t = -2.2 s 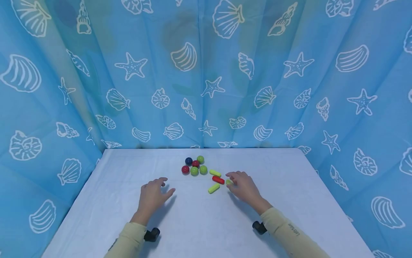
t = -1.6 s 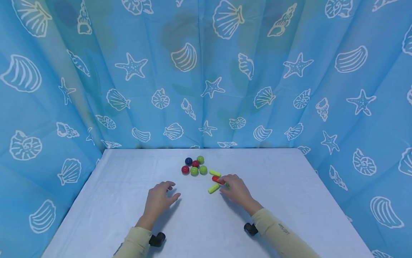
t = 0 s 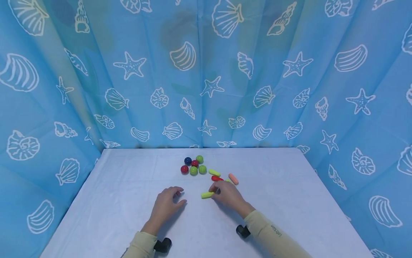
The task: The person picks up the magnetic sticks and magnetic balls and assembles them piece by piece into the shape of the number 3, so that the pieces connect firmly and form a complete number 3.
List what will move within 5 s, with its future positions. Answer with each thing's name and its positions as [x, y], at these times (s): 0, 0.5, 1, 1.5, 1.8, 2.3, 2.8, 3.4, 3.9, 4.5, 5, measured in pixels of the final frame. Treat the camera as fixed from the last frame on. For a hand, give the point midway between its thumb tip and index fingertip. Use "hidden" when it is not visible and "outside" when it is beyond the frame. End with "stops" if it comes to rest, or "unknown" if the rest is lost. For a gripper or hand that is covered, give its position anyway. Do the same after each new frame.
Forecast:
yellow-green magnetic stick: [207, 195] [203, 198] [199, 201] stops
green magnetic ball: [202, 170] [202, 170] [202, 170] [202, 170] [202, 170] [202, 170] [202, 170] [202, 170] [203, 170] [202, 176] [203, 183]
left hand: [189, 194] [192, 194] [195, 196] stops
right hand: [214, 192] [210, 196] [206, 198] [203, 200] [203, 200] [204, 195] [209, 175] [206, 167] [205, 168] [204, 173] [205, 180]

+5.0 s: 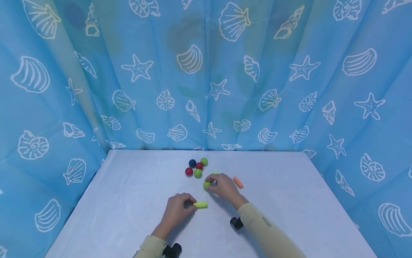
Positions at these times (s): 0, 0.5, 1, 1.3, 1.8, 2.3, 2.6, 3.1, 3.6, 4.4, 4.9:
green magnetic ball: [207, 186] [209, 192] [211, 197] [211, 199] stops
left hand: [200, 201] [200, 202] [199, 201] [199, 199] [199, 199] [199, 199] [198, 199] [195, 191] [192, 183] [199, 174] [200, 172]
right hand: [209, 183] [211, 189] [212, 194] [213, 196] stops

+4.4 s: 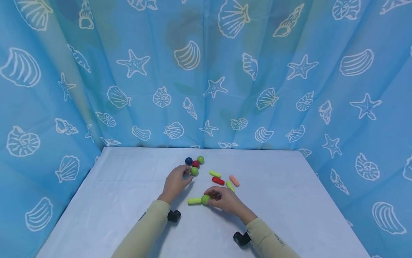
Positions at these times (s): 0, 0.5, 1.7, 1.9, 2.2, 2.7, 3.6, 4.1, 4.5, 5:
green magnetic ball: [194, 171] [194, 170] [194, 172] [192, 172] [191, 174] [188, 180] [183, 190] [181, 195] [182, 198] [183, 199]
left hand: [196, 172] [197, 170] [198, 170] [197, 171] [195, 173] [192, 177] [188, 187] [186, 192] [186, 194] [187, 196]

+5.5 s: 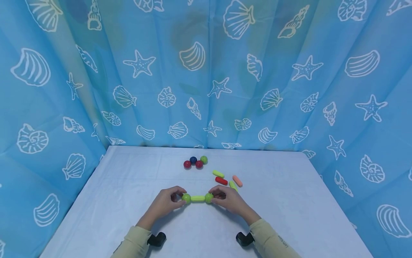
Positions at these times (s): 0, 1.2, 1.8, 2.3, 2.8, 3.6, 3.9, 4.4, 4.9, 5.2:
red magnetic stick: [221, 181] [221, 181] [221, 181] [221, 181] [220, 180] [214, 187] [214, 187] [214, 186] [211, 182] [209, 185]
left hand: [191, 195] [211, 194] stops
right hand: [213, 194] [214, 194] [214, 193] [222, 181] [222, 178] [216, 185] [215, 187] [216, 184] [213, 180] [212, 182]

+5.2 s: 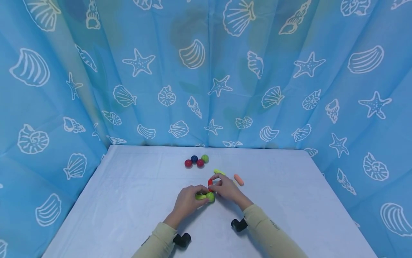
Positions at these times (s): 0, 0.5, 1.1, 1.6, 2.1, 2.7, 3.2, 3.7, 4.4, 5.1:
red magnetic ball: [200, 163] [200, 163] [200, 163] [200, 163] [200, 163] [200, 163] [200, 163] [200, 164] [202, 166] [208, 174]
right hand: [213, 181] [213, 181] [213, 180] [213, 181] [214, 180] [214, 169] [210, 164] [205, 162] [204, 165] [211, 171]

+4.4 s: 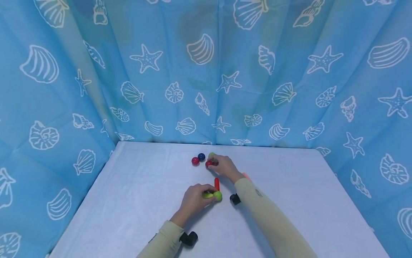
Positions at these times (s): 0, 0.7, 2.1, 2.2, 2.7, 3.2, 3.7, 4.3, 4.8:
red magnetic ball: [209, 164] [216, 172] [217, 175] stops
right hand: [212, 164] [218, 170] [219, 173] [219, 173] [219, 173] [222, 172] [229, 170] [232, 172] [228, 173]

